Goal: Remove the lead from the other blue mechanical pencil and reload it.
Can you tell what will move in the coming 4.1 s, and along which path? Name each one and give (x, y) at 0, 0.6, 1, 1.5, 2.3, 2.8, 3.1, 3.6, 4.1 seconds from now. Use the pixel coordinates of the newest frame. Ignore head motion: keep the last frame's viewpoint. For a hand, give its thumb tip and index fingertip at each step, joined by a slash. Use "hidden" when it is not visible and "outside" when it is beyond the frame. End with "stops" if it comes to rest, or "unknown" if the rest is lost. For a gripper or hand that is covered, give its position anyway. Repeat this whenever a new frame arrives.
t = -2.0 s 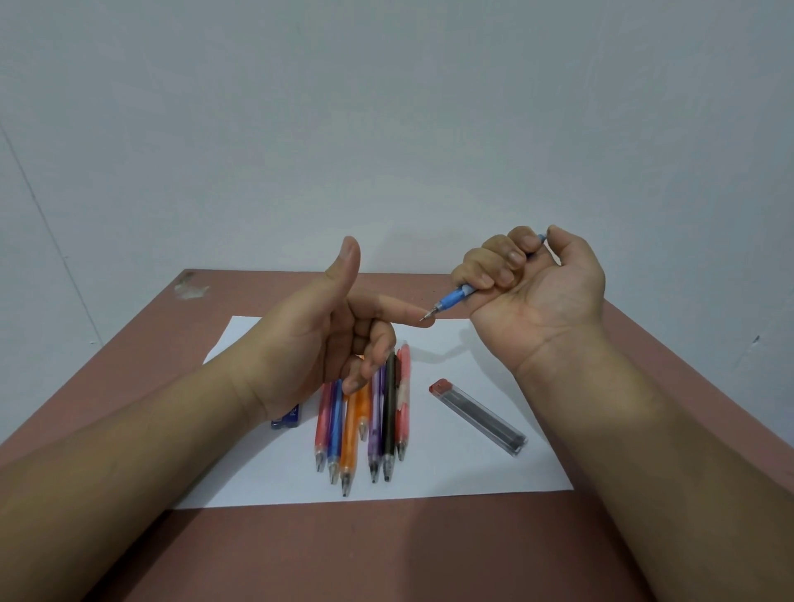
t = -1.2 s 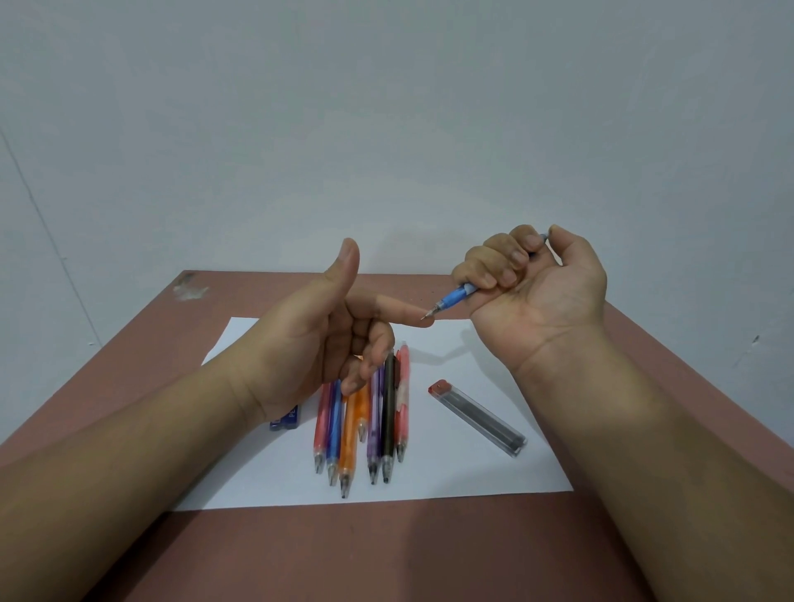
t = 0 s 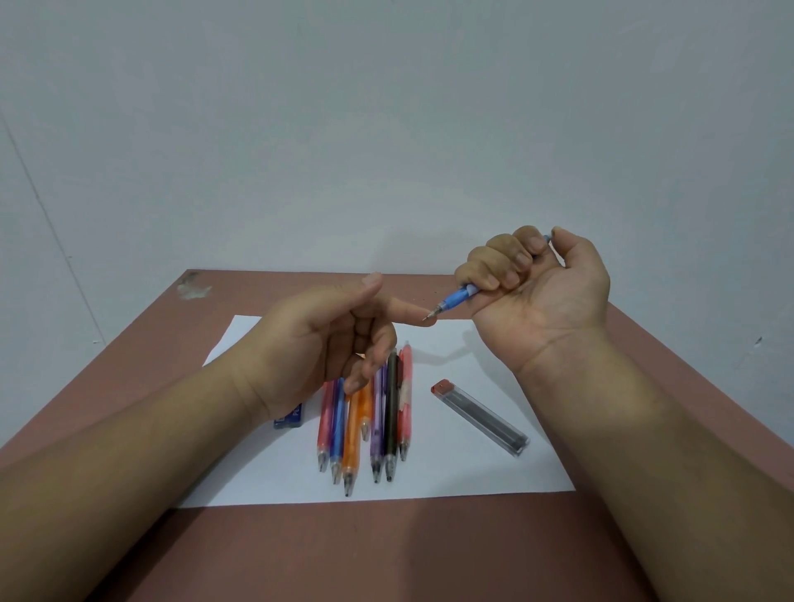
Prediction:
blue mechanical pencil: (468, 290) (470, 290) (470, 290) (471, 290) (465, 296) (459, 299) (455, 299) (452, 250) (536, 276)
left hand: (375, 281)/(427, 324) (380, 305)/(427, 323) (383, 309)/(401, 318) (406, 329)/(398, 318) (413, 332)/(410, 313) (411, 331)/(408, 312) (412, 329)/(405, 311) (399, 312)/(388, 310) (506, 364)/(506, 331)
right hand: (539, 234)/(534, 254) (539, 234)/(540, 254) (541, 234)/(540, 254) (539, 235)/(539, 254) (534, 238)/(533, 258) (526, 242)/(527, 263) (529, 241)/(524, 266) (452, 233)/(424, 225) (508, 250)/(499, 266)

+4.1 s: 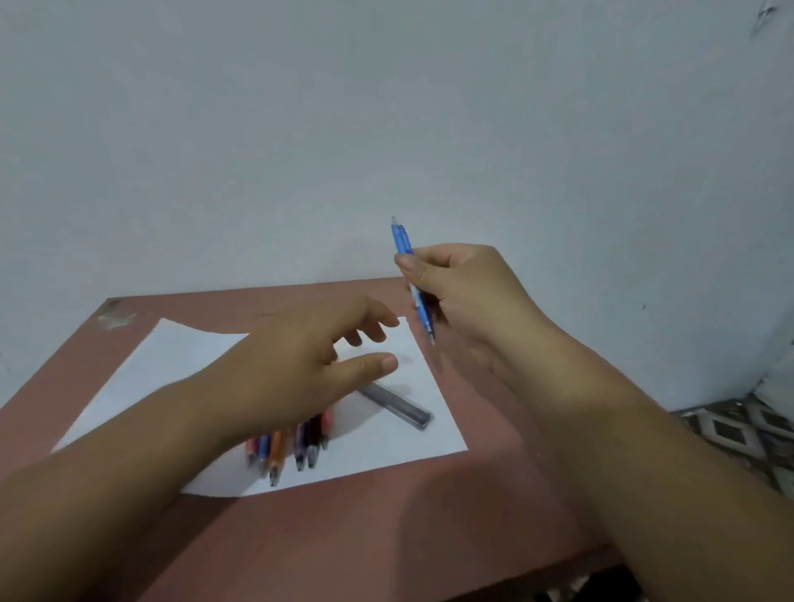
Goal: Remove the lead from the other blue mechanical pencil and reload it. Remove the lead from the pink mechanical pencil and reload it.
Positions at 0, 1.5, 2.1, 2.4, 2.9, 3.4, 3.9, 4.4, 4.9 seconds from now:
blue mechanical pencil: (413, 281) (540, 370) stops
pink mechanical pencil: (328, 425) (328, 425) (328, 425) (330, 410) (340, 329) (277, 307) (261, 289) (254, 294) (260, 297)
left hand: (395, 355)/(401, 327) (263, 346)/(264, 336) (272, 317)/(238, 364) (288, 315)/(279, 345) (270, 295)/(282, 322) (289, 314)/(284, 306) (268, 301)/(271, 290) (257, 300)/(258, 291) (265, 303)/(264, 296)
right hand: (401, 258)/(397, 272) (416, 350)/(400, 348) (336, 362)/(312, 359) (336, 368)/(318, 367) (389, 325)/(361, 329) (355, 302)/(331, 306) (334, 280)/(326, 274) (357, 313)/(334, 305) (355, 322)/(339, 307)

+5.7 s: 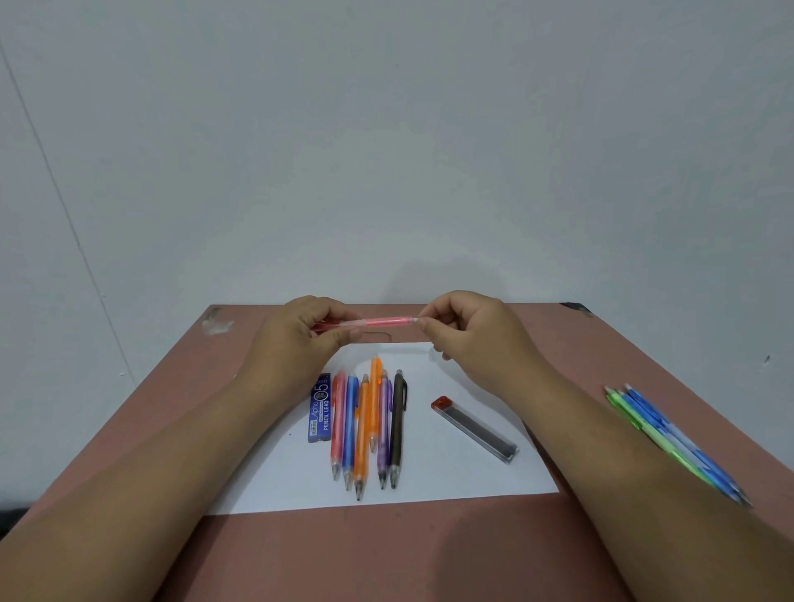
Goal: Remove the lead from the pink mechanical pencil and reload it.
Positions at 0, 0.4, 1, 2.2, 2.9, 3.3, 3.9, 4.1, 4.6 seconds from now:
pink mechanical pencil: (366, 323) (366, 324) (362, 322) (397, 317) (400, 345) (410, 347) stops
clear lead case with red lid: (474, 429) (474, 429) (474, 429) (474, 429) (474, 429) (474, 429) (460, 396) (429, 371) (409, 363)
tiny pencil eraser: (417, 320) (424, 320) (438, 364) stops
left hand: (360, 326)/(360, 320) (360, 326)/(362, 322) (355, 324)/(355, 318) (363, 325)/(351, 309) (358, 343)/(346, 353) (360, 343)/(345, 355) (383, 342)/(384, 337) (394, 338)/(402, 314) (375, 308)/(392, 315)
right hand: (423, 318)/(421, 324) (430, 316)/(431, 326) (441, 359)/(446, 368) (446, 310)/(440, 310) (451, 339)/(444, 340) (442, 376)/(465, 376) (435, 386)/(456, 385) (410, 367)/(424, 362) (396, 360)/(404, 349)

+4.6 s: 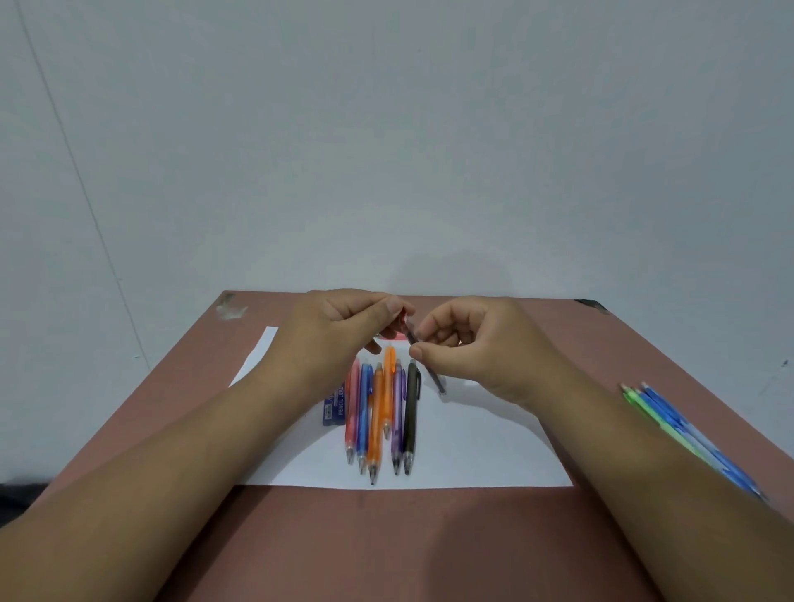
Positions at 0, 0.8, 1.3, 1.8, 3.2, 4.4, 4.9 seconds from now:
clear lead case with red lid: (423, 354) (440, 316) (439, 312) (447, 290) (440, 275) (431, 282) (430, 284)
left hand: (393, 297)/(410, 305) (386, 305)/(400, 307) (397, 334)/(412, 325) (385, 309)/(407, 308) (372, 298)/(413, 316) (363, 288)/(407, 308) (361, 289)/(405, 309)
right hand: (412, 350)/(421, 340) (446, 330)/(427, 305) (447, 316)/(420, 290) (459, 297)/(444, 223) (452, 279)/(423, 240) (447, 283)/(411, 206) (445, 289)/(404, 219)

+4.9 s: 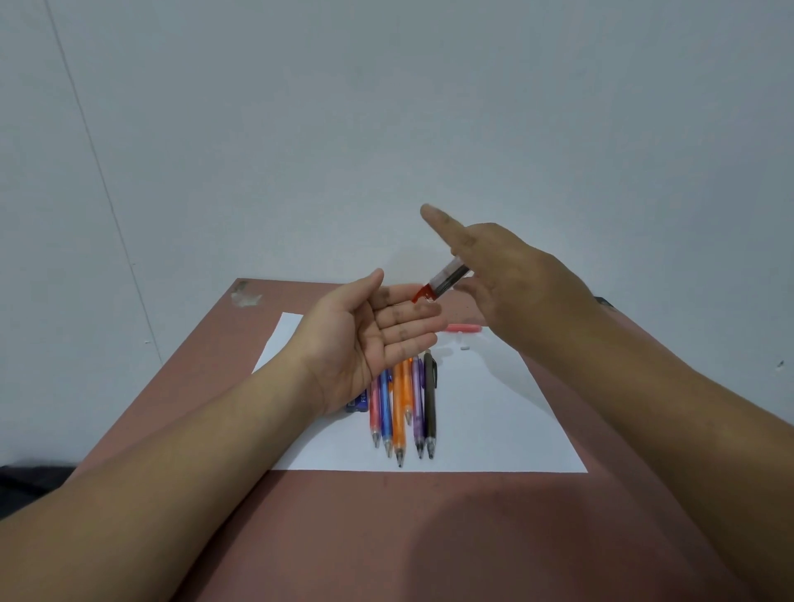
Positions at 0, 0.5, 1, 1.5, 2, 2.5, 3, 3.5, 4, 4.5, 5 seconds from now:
right hand: (465, 281)/(430, 211) (470, 291)/(429, 246) (477, 297)/(440, 258) (482, 302)/(438, 252) (482, 294)/(441, 231) (485, 295)/(446, 228) (484, 301)/(434, 234) (470, 292)/(444, 219) (475, 294)/(442, 222) (481, 297)/(441, 229) (486, 299)/(439, 239)

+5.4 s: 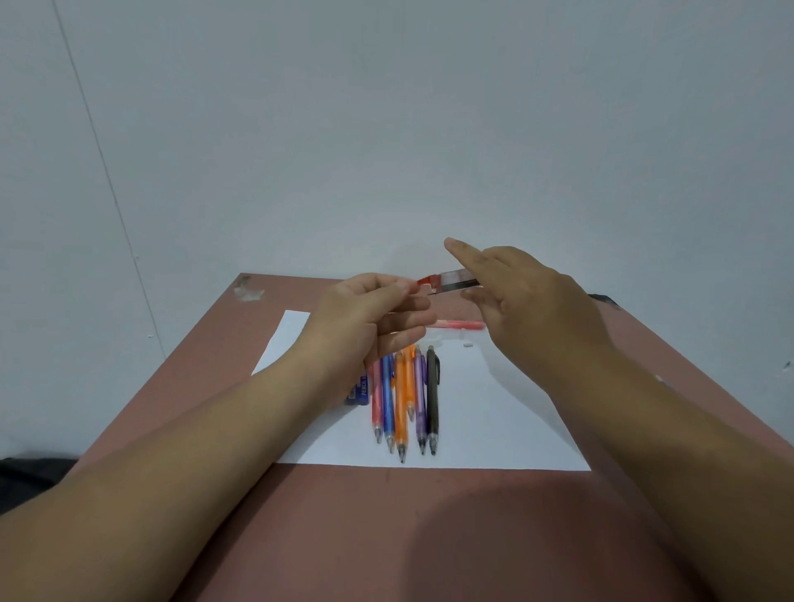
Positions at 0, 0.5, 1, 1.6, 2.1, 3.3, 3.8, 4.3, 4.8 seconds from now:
clear lead case with red lid: (457, 279) (455, 284) (452, 289) (457, 288) (458, 289) (489, 296) (476, 300) (464, 299) (465, 301)
thin graphite lead stick: hidden (429, 295) (442, 298) (445, 296) (445, 296) (422, 282) (451, 315) (448, 305) (423, 308)
left hand: (405, 287)/(415, 293) (418, 293)/(421, 294) (416, 293)/(419, 301) (410, 289)/(416, 291) (410, 287)/(418, 286) (376, 271)/(381, 281) (422, 300)/(429, 311) (424, 290)/(427, 302) (402, 277)/(410, 286)
right hand: (476, 287)/(457, 237) (470, 298)/(459, 241) (468, 303)/(457, 245) (469, 303)/(464, 244) (467, 304)/(465, 244) (497, 303)/(487, 275) (468, 308)/(471, 287) (452, 314)/(462, 282) (457, 311)/(464, 296)

